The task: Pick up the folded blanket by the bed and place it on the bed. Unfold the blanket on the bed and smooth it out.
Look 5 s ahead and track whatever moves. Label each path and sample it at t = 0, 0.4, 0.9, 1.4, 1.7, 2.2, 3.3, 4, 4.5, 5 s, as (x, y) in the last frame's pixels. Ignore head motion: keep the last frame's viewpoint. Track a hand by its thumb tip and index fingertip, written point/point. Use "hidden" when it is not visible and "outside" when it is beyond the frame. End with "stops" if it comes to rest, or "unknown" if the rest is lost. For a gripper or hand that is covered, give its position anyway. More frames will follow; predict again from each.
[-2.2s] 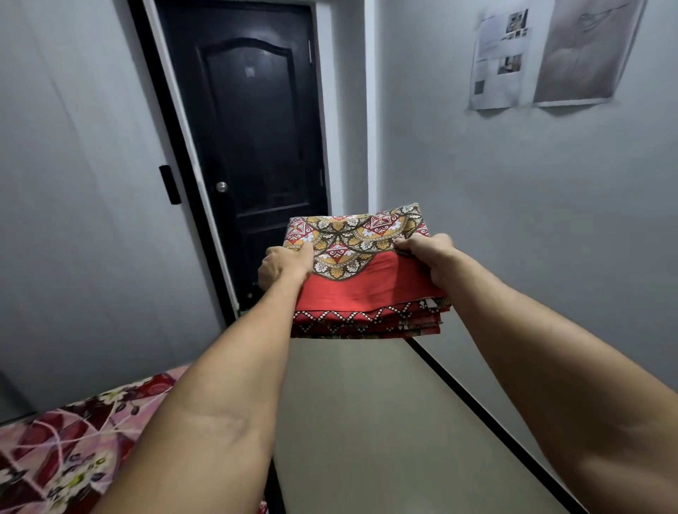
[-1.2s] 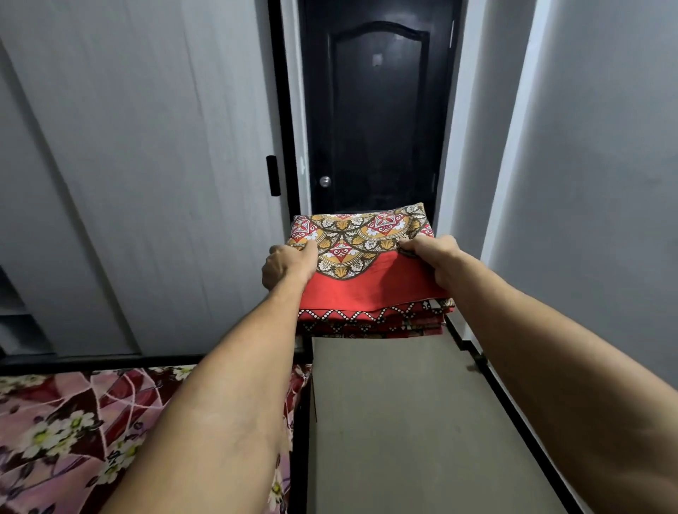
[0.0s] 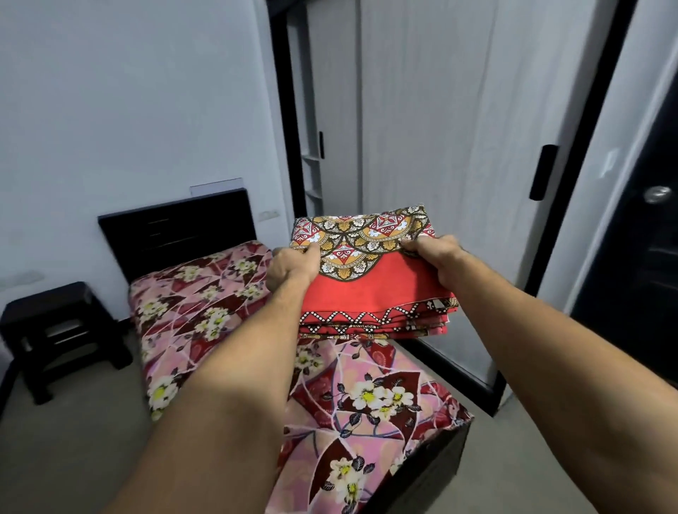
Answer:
red patterned blanket: (369, 272) (321, 284) (291, 282) (292, 287) (300, 289) (305, 304) (320, 394) (325, 413) (325, 412) (329, 407)
left hand: (315, 241)/(297, 269) (263, 258)/(250, 285) (234, 264)/(220, 291) (244, 273)/(236, 296) (253, 278)/(250, 298) (264, 295)/(248, 315) (287, 395)/(275, 411) (295, 418)/(284, 431) (295, 417)/(276, 430) (311, 414)/(287, 407)
right hand: (395, 243)/(411, 252) (344, 250)/(364, 255) (310, 250)/(332, 250) (310, 255)/(329, 256) (314, 259)/(329, 261) (317, 279)/(329, 282) (331, 371)/(338, 371) (339, 392)/(345, 391) (340, 388)/(352, 384) (347, 386)/(353, 387)

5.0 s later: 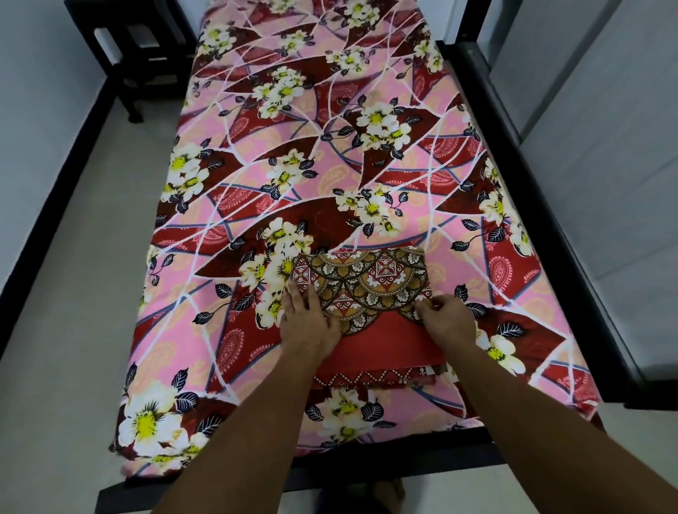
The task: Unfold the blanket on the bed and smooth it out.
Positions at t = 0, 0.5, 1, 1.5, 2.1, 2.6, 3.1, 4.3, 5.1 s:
red patterned blanket: (369, 315) (363, 316) (364, 314) (367, 315) (342, 311) (284, 319) (283, 330) (347, 324) (348, 326)
left hand: (335, 311)/(305, 280) (345, 315)/(317, 284) (357, 303)/(337, 286) (369, 303)/(353, 290) (339, 233)/(318, 261) (152, 287)/(122, 287) (209, 313)/(180, 307) (347, 322)/(326, 289) (346, 390)/(351, 337)
right hand: (416, 299)/(425, 303) (404, 295)/(416, 305) (398, 301)/(409, 306) (405, 305)/(419, 313) (296, 285)/(320, 254) (207, 290)/(213, 283) (387, 298)/(423, 298) (450, 284)/(479, 288) (365, 394)/(357, 364)

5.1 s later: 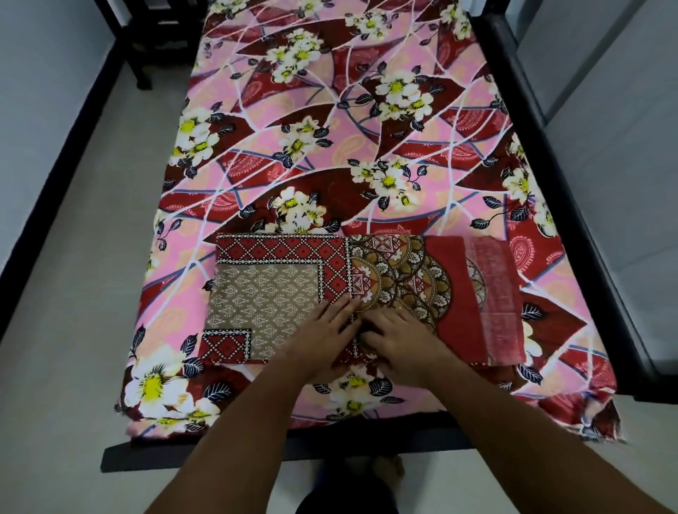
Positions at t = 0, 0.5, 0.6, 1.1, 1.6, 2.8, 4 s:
red patterned blanket: (360, 299) (362, 298) (363, 299) (366, 300) (365, 302) (358, 301) (355, 252)
left hand: (356, 363)/(363, 310) (346, 349)/(341, 335) (343, 343)/(338, 333) (293, 332)/(299, 302) (245, 299)/(244, 292) (221, 298)/(223, 301) (247, 275)/(216, 273)
right hand: (375, 368)/(367, 337) (376, 365)/(377, 342) (374, 352)/(376, 339) (409, 345)/(390, 306) (448, 290)/(451, 281) (450, 293)/(454, 292) (449, 291)/(488, 282)

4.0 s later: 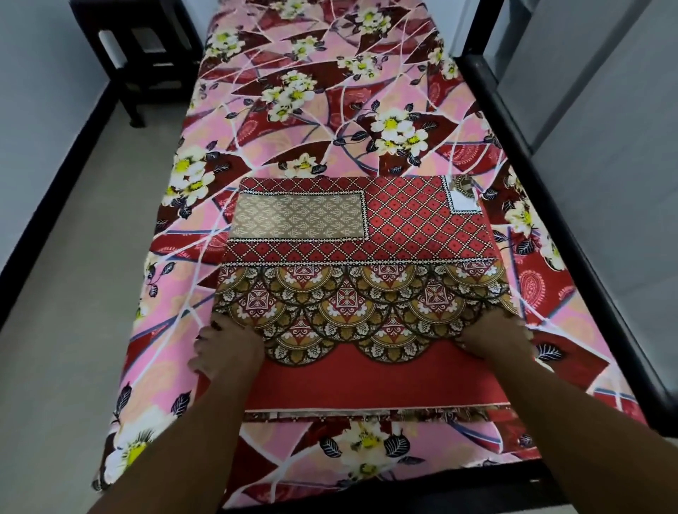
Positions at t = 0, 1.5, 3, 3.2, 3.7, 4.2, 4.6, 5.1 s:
red patterned blanket: (360, 294) (364, 296) (360, 282) (362, 277) (367, 267) (370, 263) (378, 273) (374, 272)
left hand: (246, 323)/(212, 322) (389, 343)/(379, 304) (429, 286)/(414, 275) (446, 266)/(434, 259) (487, 215)/(448, 215) (472, 223)/(455, 224) (435, 216)/(425, 214) (336, 196)/(325, 193)
right hand: (461, 332)/(501, 320) (509, 343)/(523, 345) (480, 278)/(498, 283) (478, 259)/(489, 264) (468, 269)/(468, 251) (473, 266)/(486, 248) (461, 288)/(467, 269) (345, 295)/(346, 277)

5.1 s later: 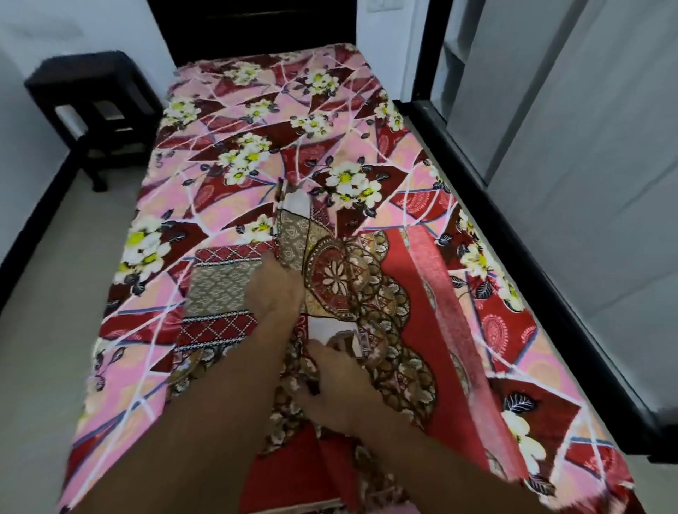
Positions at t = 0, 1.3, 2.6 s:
red patterned blanket: (328, 344) (252, 359) (267, 387)
left hand: (283, 268)/(274, 265) (133, 399)/(144, 416) (49, 410)/outside
right hand: (296, 378)/(297, 357) (101, 383)/(149, 357) (307, 340)/(324, 329)

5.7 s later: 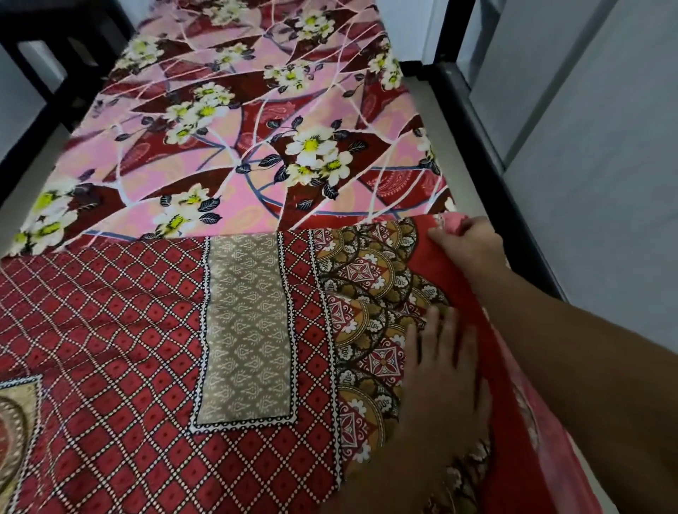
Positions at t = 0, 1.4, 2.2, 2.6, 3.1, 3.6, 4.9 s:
red patterned blanket: (260, 382) (259, 346) (244, 364) (150, 379) (62, 404) (20, 455) (80, 454)
left hand: (470, 356)/(450, 309) (455, 371)/(441, 315) (203, 363)/(185, 320) outside outside outside outside
right hand: (425, 225)/(453, 230) (443, 190)/(452, 200) (360, 289)/(388, 267) (63, 343)/(95, 333) outside outside outside

